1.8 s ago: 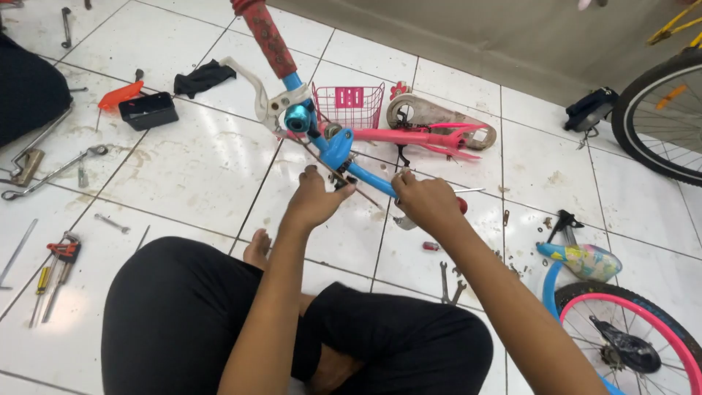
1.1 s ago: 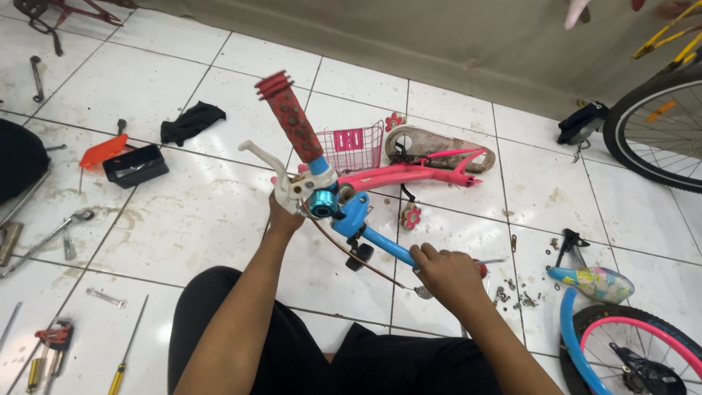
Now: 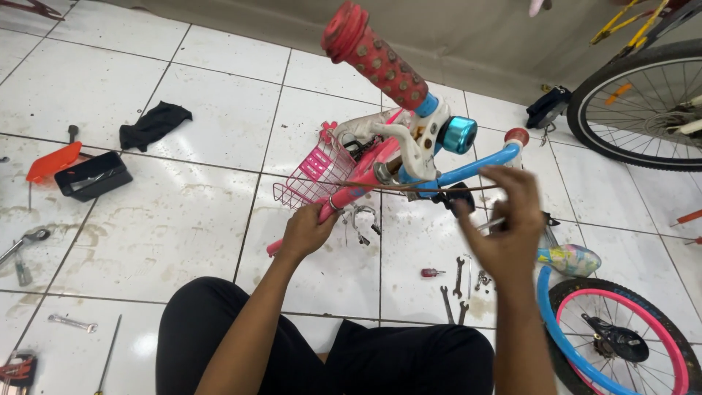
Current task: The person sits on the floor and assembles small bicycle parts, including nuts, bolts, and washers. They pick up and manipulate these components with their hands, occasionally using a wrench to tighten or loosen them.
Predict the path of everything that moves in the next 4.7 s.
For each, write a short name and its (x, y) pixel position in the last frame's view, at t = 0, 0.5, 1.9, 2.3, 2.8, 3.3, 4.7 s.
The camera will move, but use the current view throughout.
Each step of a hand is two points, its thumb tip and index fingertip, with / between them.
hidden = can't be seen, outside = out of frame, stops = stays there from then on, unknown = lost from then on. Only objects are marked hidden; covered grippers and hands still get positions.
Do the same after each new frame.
pink bicycle frame with blue handlebar: (371, 170) (372, 173) (353, 180) (356, 179) (366, 186) (365, 188) (359, 180)
long silver hex key: (491, 224) (492, 204) (496, 187) (472, 237) (445, 245) (455, 232) (449, 233)
left hand: (339, 215)/(328, 224) (352, 220)/(344, 228) (343, 246)/(329, 254) (342, 246)/(339, 252) (339, 250)/(337, 252) (335, 246)/(332, 250) (323, 245)/(321, 237)
right hand: (459, 202)/(479, 170) (408, 154)/(427, 136) (405, 157)/(434, 97) (459, 210)/(494, 183) (461, 184)/(458, 180) (469, 170)/(451, 179) (431, 192)/(444, 172)

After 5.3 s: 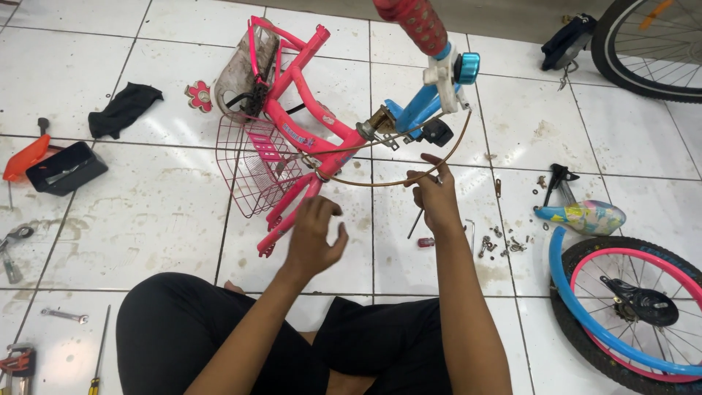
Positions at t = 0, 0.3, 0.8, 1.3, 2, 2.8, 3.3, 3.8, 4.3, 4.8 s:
long silver hex key: (417, 222) (426, 249) (468, 239) (466, 233) (454, 239) stops
slotted rusty metal bracket: (498, 188) (498, 188) (498, 188) (498, 188) (474, 210) (458, 224) (442, 232) (449, 243) (447, 239) (435, 219)
small silver bolt: hidden hidden hidden hidden hidden hidden hidden hidden (503, 222) (449, 222)
left hand: (339, 228)/(341, 216) (427, 247)/(410, 224) (450, 250)/(445, 255) (441, 259)/(438, 249) (449, 263)/(448, 262) (469, 224)/(459, 219) (452, 234)/(453, 239) (460, 246)/(462, 247) (452, 250)/(458, 239) (437, 228)/(439, 218)
right hand: (411, 174)/(422, 155) (425, 207)/(433, 192) (463, 237)/(484, 231) (451, 237)/(453, 237) (475, 223)/(472, 215) (456, 238)/(463, 227) (500, 249)/(509, 240) (508, 240)/(509, 227) (500, 229)/(508, 219) (453, 225)/(462, 216)

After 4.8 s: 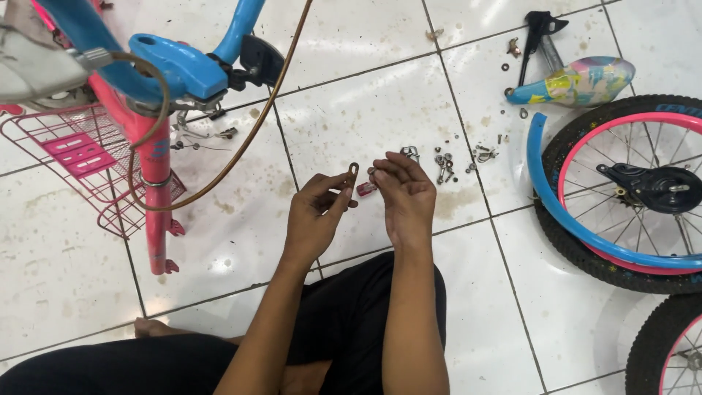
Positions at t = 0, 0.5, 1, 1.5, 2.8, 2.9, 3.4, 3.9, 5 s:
slotted rusty metal bracket: (351, 174) (318, 171) (316, 194) (349, 230) hidden hidden (324, 199) (354, 176) (351, 177)
small silver bolt: (372, 171) hidden hidden hidden hidden hidden (367, 161) (371, 166) (358, 170)
left hand: (351, 191)/(353, 174) (319, 188)/(324, 175) (362, 233)/(325, 206) (405, 242)/(365, 237) (342, 198)/(317, 188) (341, 199)/(317, 190) (317, 174)/(322, 185) (353, 186)/(366, 165) (352, 185)/(358, 166)
right hand: (376, 175)/(388, 157) (320, 192)/(310, 178) (435, 219)/(429, 181) (478, 248)/(482, 219) (322, 204)/(321, 194) (318, 204)/(318, 194) (366, 166)/(370, 154) (375, 168)/(384, 154) (354, 182)/(360, 168)

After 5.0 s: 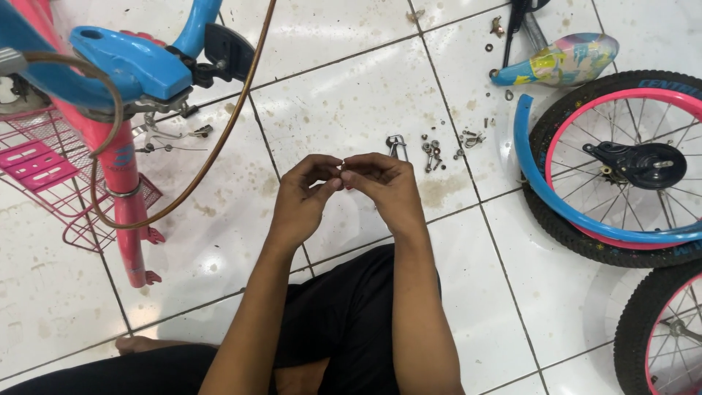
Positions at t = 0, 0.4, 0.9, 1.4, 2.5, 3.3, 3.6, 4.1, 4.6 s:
slotted rusty metal bracket: (335, 176) (338, 175) (372, 186) (379, 191) (375, 199) (419, 172) (399, 165) (411, 166) (413, 165)
small silver bolt: (341, 167) (343, 172) (465, 155) hidden hidden hidden hidden hidden hidden
left hand: (336, 182)/(341, 163) (341, 175)/(346, 167) (371, 186)/(377, 180) (393, 193)/(392, 185) (385, 201)/(386, 194) (429, 174)/(428, 166) (406, 168)/(405, 159) (415, 171)/(416, 159) (419, 165)/(424, 158)
right hand: (337, 179)/(343, 165) (343, 176)/(348, 160) (465, 159)/(468, 146) (466, 139)/(465, 126) (475, 168)/(485, 149) (464, 169)/(481, 144) (459, 167)/(455, 148) (459, 167)/(462, 144) (462, 165)/(473, 142)

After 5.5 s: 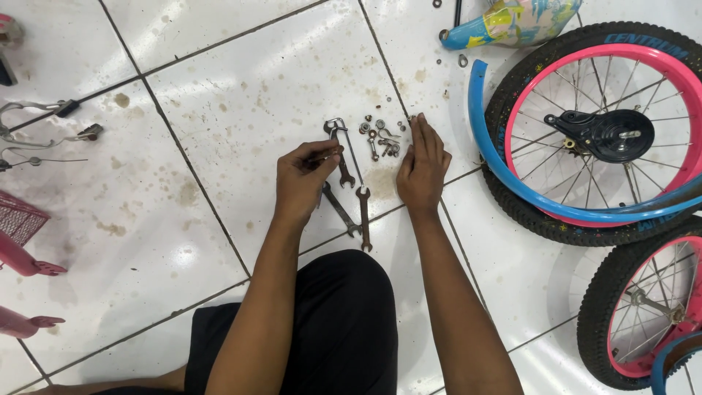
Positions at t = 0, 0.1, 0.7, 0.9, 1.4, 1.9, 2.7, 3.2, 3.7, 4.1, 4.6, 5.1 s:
slotted rusty metal bracket: (331, 153) (332, 150) (337, 151) (340, 153) (344, 158) (343, 160) (337, 163) (322, 174) (335, 189) stops
small metal screw: hidden hidden hidden hidden hidden hidden hidden hidden hidden (407, 156) (415, 147) (397, 143)
left hand: (340, 158)/(339, 143) (338, 155)/(341, 146) (343, 155)/(346, 148) (341, 156)/(349, 152) (346, 159)/(353, 156) (342, 164)/(355, 155) (332, 173)/(346, 150) (326, 181)/(339, 158) (340, 197)/(347, 169) stops
right hand: (413, 150)/(413, 120) (411, 149)/(405, 127) (413, 146)/(429, 119) (397, 153)/(408, 141) (400, 156)/(406, 142) (388, 156)/(392, 150) (394, 160)/(392, 161) (396, 164)/(396, 154) (400, 160)/(408, 152) (401, 156)/(411, 144) (422, 157)/(423, 135) (404, 155)/(404, 138)

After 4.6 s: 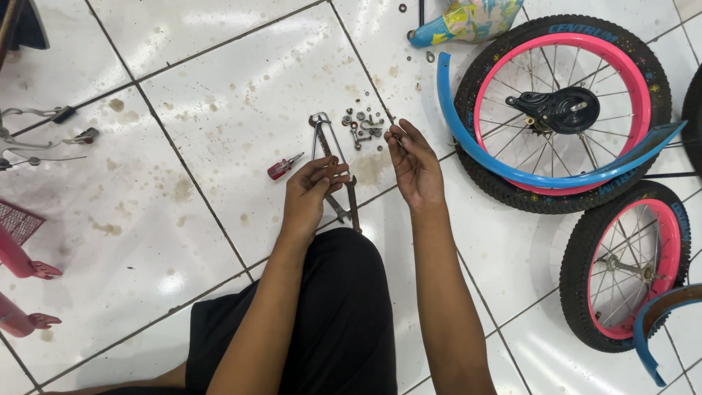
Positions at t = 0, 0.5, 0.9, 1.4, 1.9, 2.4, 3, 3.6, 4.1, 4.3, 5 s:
small metal screw: (395, 133) (379, 132) hidden hidden hidden hidden hidden hidden hidden hidden hidden
short silver bolt: hidden hidden hidden hidden (364, 122) (372, 136) (377, 127) (382, 120) hidden hidden hidden
right hand: (403, 140)/(402, 122) (386, 143)/(385, 127) (365, 136)/(361, 121) (371, 130)/(359, 124) (361, 129)/(367, 111) (370, 142)/(379, 126) (358, 115)/(350, 101) (383, 126)/(384, 115) (389, 120)/(387, 107) (382, 127)/(375, 111) (400, 129)/(397, 109)

